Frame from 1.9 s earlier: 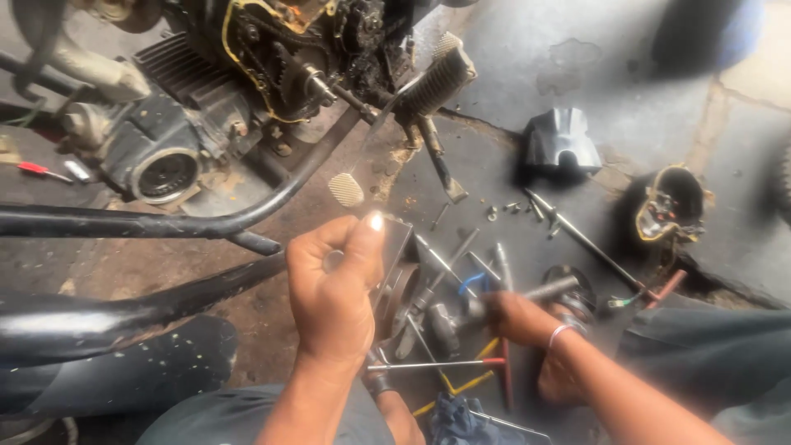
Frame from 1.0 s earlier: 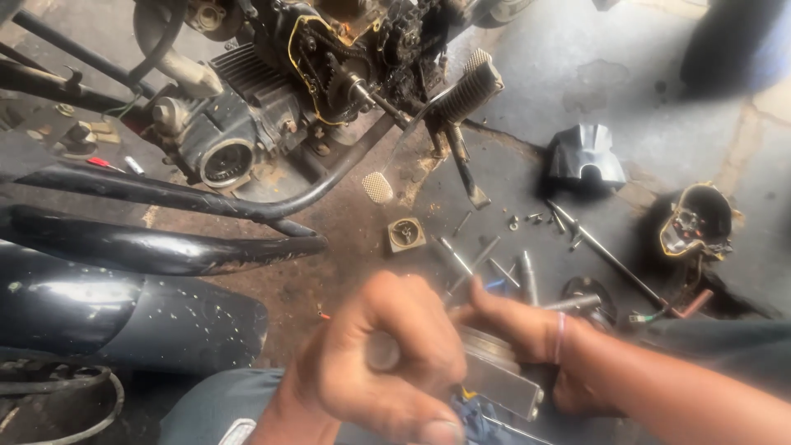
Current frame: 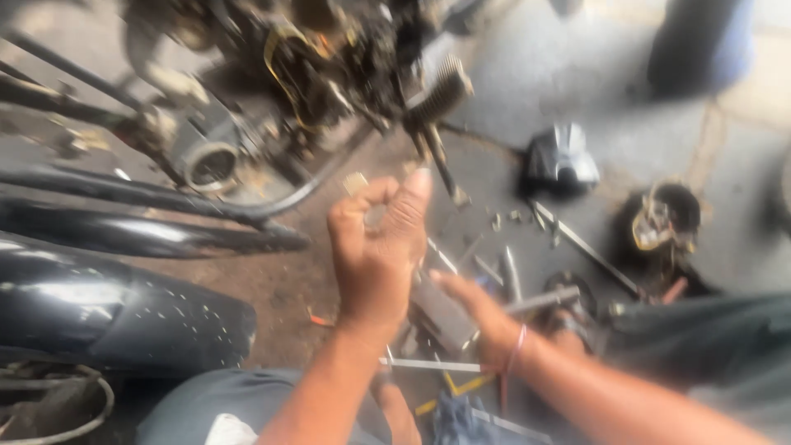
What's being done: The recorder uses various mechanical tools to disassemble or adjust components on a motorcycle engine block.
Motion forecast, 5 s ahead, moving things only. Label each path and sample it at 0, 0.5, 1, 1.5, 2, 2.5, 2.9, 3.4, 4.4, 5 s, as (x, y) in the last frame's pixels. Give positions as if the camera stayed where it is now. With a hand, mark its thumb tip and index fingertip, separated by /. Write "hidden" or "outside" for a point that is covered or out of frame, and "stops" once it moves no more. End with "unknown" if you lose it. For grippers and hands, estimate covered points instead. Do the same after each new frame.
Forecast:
metal flywheel holder with band loop and handle: (433, 307) (382, 260) (403, 262) (419, 269) (428, 251) (426, 252) (438, 250) (437, 259) (472, 257) (470, 258)
round metal flywheel rotor: (418, 324) hidden hidden hidden hidden hidden hidden (429, 290) (407, 265) (409, 264)
left hand: (415, 182)/(408, 232) (427, 218)/(399, 256) (400, 226)/(396, 255) (438, 244)/(419, 259) (438, 243)/(430, 236) (438, 251)/(437, 246) (452, 257)/(449, 244) (442, 241)/(435, 227) (463, 218)/(458, 230) (461, 218)/(457, 228)
right hand: (438, 275)/(413, 298) (471, 227)/(475, 220) (477, 228)/(477, 239) (490, 248)/(494, 246) (490, 222)/(499, 224) (464, 270)/(462, 266) (454, 272)/(455, 268) (439, 255)/(449, 238) (507, 235)/(517, 241) (506, 231)/(515, 237)

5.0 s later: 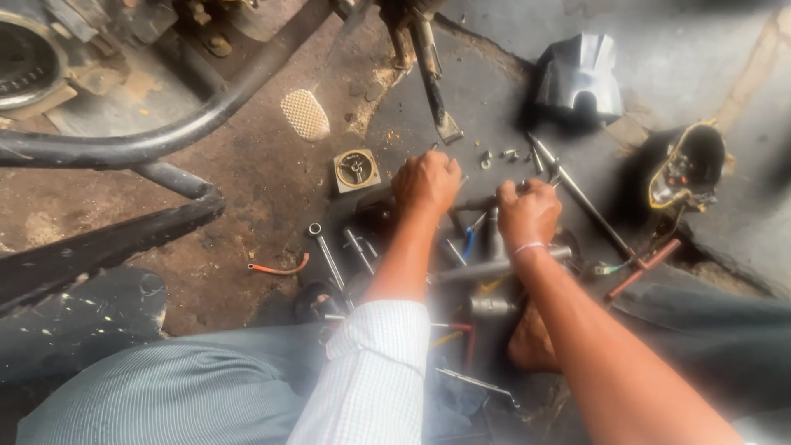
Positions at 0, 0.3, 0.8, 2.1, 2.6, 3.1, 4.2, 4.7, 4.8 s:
metal flywheel holder with band loop and handle: (460, 210) (460, 212) (448, 213) (429, 209) (423, 226) (436, 252) (444, 226) (433, 234) (434, 228)
round metal flywheel rotor: (383, 213) hidden hidden hidden hidden hidden (366, 229) (362, 221) (362, 218)
left hand: (455, 159)/(448, 170) (453, 164)/(447, 159) (454, 147)/(439, 157) (413, 168)/(410, 179) (419, 182)/(409, 192) (427, 201)/(413, 215) (418, 189)/(418, 193) (427, 182)/(421, 191) (424, 177)/(419, 190)
right hand: (510, 182)/(518, 188) (509, 181)/(513, 192) (489, 187)/(483, 202) (469, 160)/(479, 178) (448, 205)/(467, 209) (503, 267)/(506, 217) (488, 199)/(497, 190) (492, 280)/(478, 256) (477, 271)/(474, 253)

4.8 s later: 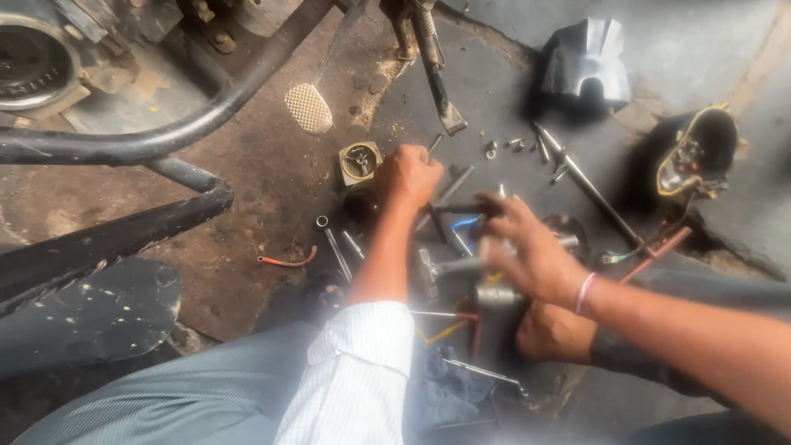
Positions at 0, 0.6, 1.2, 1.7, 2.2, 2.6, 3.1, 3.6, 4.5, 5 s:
metal flywheel holder with band loop and handle: (439, 213) (439, 213) (438, 215) (442, 213) (445, 213) (447, 205) (471, 228) (519, 224) (517, 194) (517, 194)
round metal flywheel rotor: (367, 205) (365, 205) (365, 204) (371, 202) (368, 200) (376, 199) (388, 176) (386, 181) (445, 192) (541, 79)
left hand: (429, 163)/(424, 176) (432, 162)/(424, 173) (430, 163)/(421, 174) (438, 164)/(430, 169) (434, 161)/(428, 172) (430, 157)/(426, 169) (453, 191)/(443, 188) (410, 207)/(388, 146) (395, 167)/(448, 168) (464, 216)/(443, 193)
right hand: (483, 253)/(479, 235) (495, 212)/(491, 222) (505, 256)/(481, 236) (537, 130)/(504, 148) (516, 131)/(485, 173) (503, 219)/(510, 216) (504, 201)/(507, 216) (574, 196)/(582, 211) (432, 257)/(484, 147) (511, 115)/(532, 80)

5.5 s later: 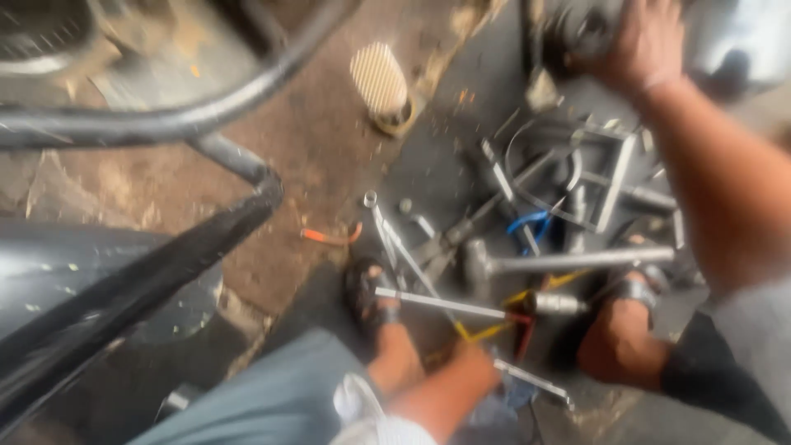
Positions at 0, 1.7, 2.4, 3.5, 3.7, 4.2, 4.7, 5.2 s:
blue cloth rag: (501, 389) outside (386, 249) (482, 304) (488, 370) (440, 326) (440, 326) hidden
red T-handle socket wrench: (455, 305) (455, 305) (455, 305) (465, 203) (467, 181) (551, 112) outside outside
left hand: (550, 318)/(558, 303) outside (389, 270)/(359, 243) (411, 274)/(421, 231) (473, 327)/(478, 282) outside outside outside

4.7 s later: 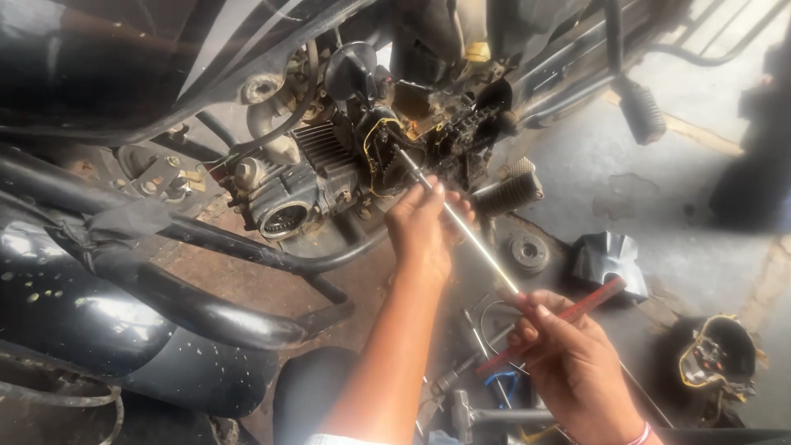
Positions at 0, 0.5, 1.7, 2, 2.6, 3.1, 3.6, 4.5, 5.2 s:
red T-handle socket wrench: (480, 247) (483, 247) (482, 255) (486, 258) (484, 262) (479, 272) (476, 280) (476, 298) (482, 383)
left hand: (439, 186)/(443, 178) (446, 191)/(450, 181) (556, 303)/(561, 267) (523, 254)/(526, 234) (498, 248)/(492, 234) (491, 247)/(486, 236) (472, 235)/(465, 229) (459, 232)/(463, 242) (457, 230)/(481, 214)
right hand: (544, 307)/(533, 298) (547, 305)/(533, 293) (648, 274)/(607, 295) (569, 397)/(582, 358) (531, 439)/(526, 405) (638, 337)/(578, 332) (590, 361)/(571, 373) (426, 185)/(424, 182) (418, 157)/(430, 164)

